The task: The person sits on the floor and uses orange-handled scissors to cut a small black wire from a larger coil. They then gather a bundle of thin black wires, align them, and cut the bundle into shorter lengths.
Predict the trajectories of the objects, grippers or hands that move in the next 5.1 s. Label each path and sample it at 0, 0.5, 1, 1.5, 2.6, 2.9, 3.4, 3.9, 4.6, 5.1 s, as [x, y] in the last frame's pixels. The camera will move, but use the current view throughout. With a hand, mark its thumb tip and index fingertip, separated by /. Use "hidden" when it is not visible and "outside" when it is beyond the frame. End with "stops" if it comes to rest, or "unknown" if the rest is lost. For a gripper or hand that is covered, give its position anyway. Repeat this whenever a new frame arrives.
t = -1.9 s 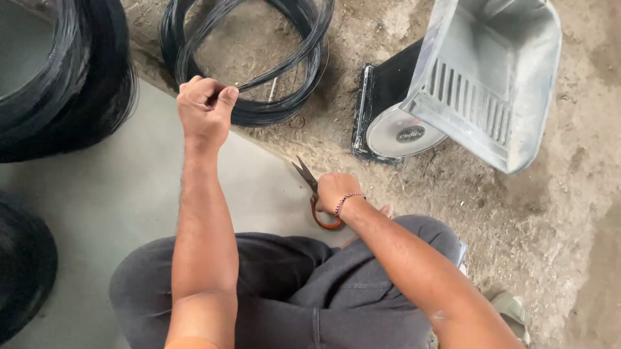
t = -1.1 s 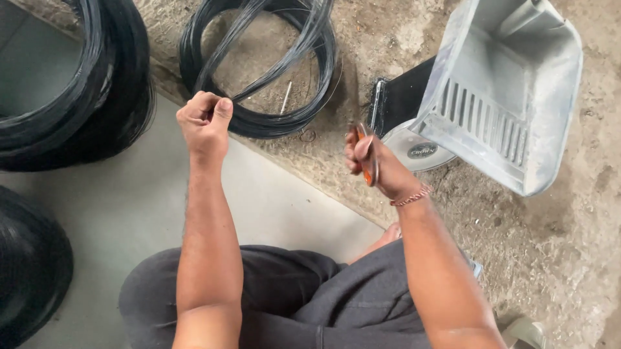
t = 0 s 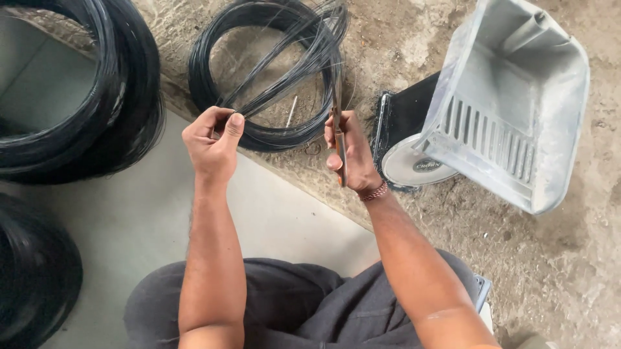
orange-handled scissors: [338, 131] [328, 137] [334, 136] [340, 128] [299, 226] stops
bundle of thin black wire loops: [281, 68] [283, 70] [290, 88] [290, 79] [272, 69] [280, 68] [284, 70] [290, 69] [286, 65] [272, 61]
left hand: [240, 114]/[242, 122] [242, 113]/[248, 119] [264, 124]/[262, 136] [257, 118]/[255, 129] [238, 110]/[243, 115] [245, 111]/[250, 118] [253, 113]/[257, 122] [270, 115]/[266, 123] [276, 119]/[273, 129] [273, 115]/[272, 127]
right hand: [328, 166]/[326, 124] [314, 179]/[334, 127] [318, 167]/[338, 124] [319, 145]/[336, 144] [352, 112]/[354, 95] [339, 109]/[339, 106] [358, 115]/[352, 107] [367, 124]/[359, 117] [295, 131]/[303, 115] [315, 119]/[327, 110]

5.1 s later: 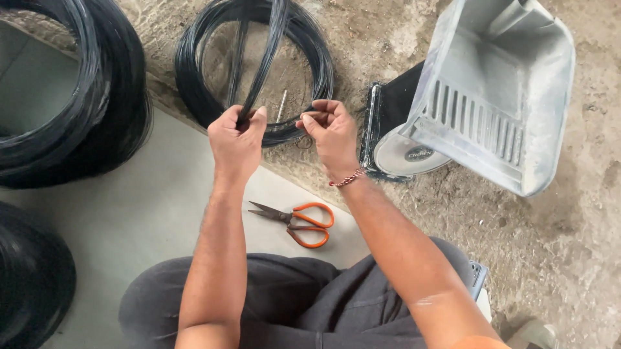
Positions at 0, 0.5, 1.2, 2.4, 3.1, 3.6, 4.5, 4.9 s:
orange-handled scissors: [294, 221] [294, 221] [294, 221] [290, 226] outside stops
bundle of thin black wire loops: [257, 58] [236, 60] [122, 178] [137, 241] [153, 302] [190, 248] [68, 294] [148, 268]
left hand: [261, 112]/[261, 125] [207, 102]/[222, 117] [90, 278]/[117, 278] [120, 312]/[148, 309] [209, 296]/[211, 310] [166, 323]/[133, 303] [139, 330]/[161, 321] [198, 305]/[213, 300]
right hand: [305, 115]/[316, 105] [369, 202]/[363, 199] [359, 190]/[357, 192] [296, 225]/[286, 192] outside/[251, 288] [233, 294]/[220, 301] [249, 215]/[250, 196] [190, 334]/[188, 317]

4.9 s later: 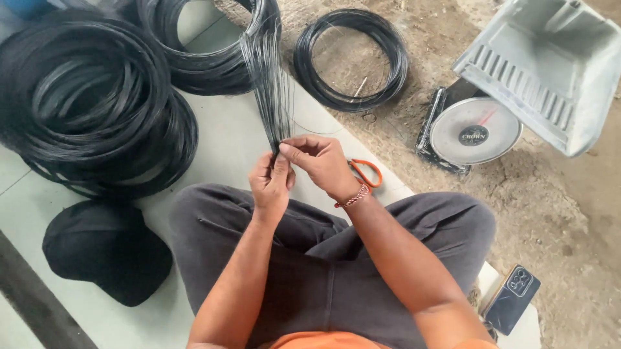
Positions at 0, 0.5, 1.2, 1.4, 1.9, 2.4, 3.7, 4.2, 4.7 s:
bundle of thin black wire loops: [270, 102] [273, 108] [273, 110] [266, 114] [259, 122] [262, 116] [264, 117] stops
left hand: [281, 156]/[290, 161] [300, 161]/[296, 160] [297, 157]/[294, 156] [302, 159]/[296, 158] [307, 162]/[303, 161] [306, 163]/[302, 160] [302, 159]/[299, 158] stops
right hand: [280, 150]/[280, 145] [292, 149]/[296, 152] [318, 125]/[312, 133] [295, 143]/[297, 146] [298, 146]/[302, 152] [304, 137]/[306, 141] [310, 134]/[309, 140] [296, 148]/[303, 156] [299, 142]/[302, 153]

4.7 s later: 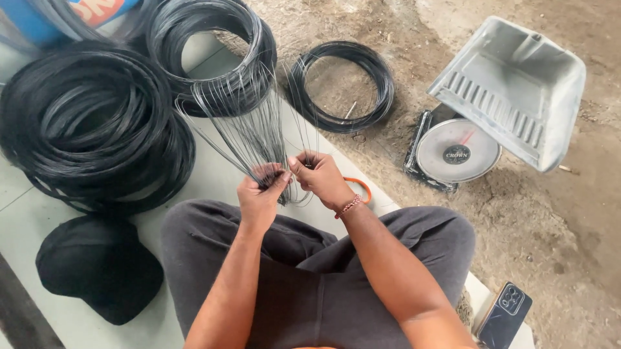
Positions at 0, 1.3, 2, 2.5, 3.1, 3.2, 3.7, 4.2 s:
right hand: [288, 157]/[292, 168] [303, 148]/[301, 154] [310, 141]/[306, 150] [305, 142]/[304, 151] [288, 157]/[292, 159] [289, 157]/[293, 159] [290, 156]/[293, 163] [306, 143]/[302, 152]

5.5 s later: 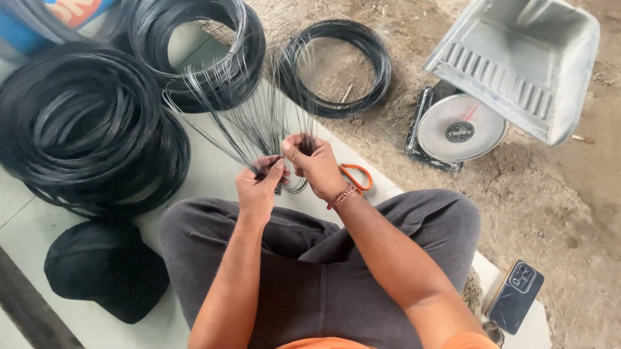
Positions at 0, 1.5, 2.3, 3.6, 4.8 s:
bundle of thin black wire loops: [258, 121] [260, 121] [262, 121] [276, 118] [272, 120]
right hand: [281, 141]/[288, 146] [280, 145]/[282, 147] [284, 139]/[284, 143] [295, 133]/[287, 144] [299, 129]/[294, 141]

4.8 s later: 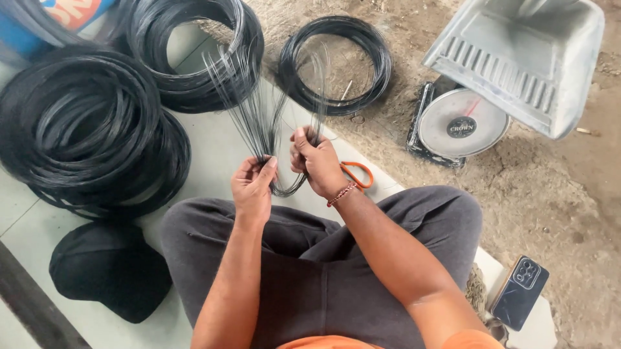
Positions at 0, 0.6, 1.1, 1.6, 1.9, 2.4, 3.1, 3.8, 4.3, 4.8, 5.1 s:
right hand: [297, 126]/[292, 139] [294, 130]/[292, 138] [294, 129]/[292, 139] [282, 139]/[286, 143] [271, 150]/[276, 154] [298, 131]/[295, 138] [275, 150]/[278, 155] [278, 137]/[281, 144] [287, 137]/[283, 145] [270, 150]/[274, 153] [303, 128]/[298, 134]

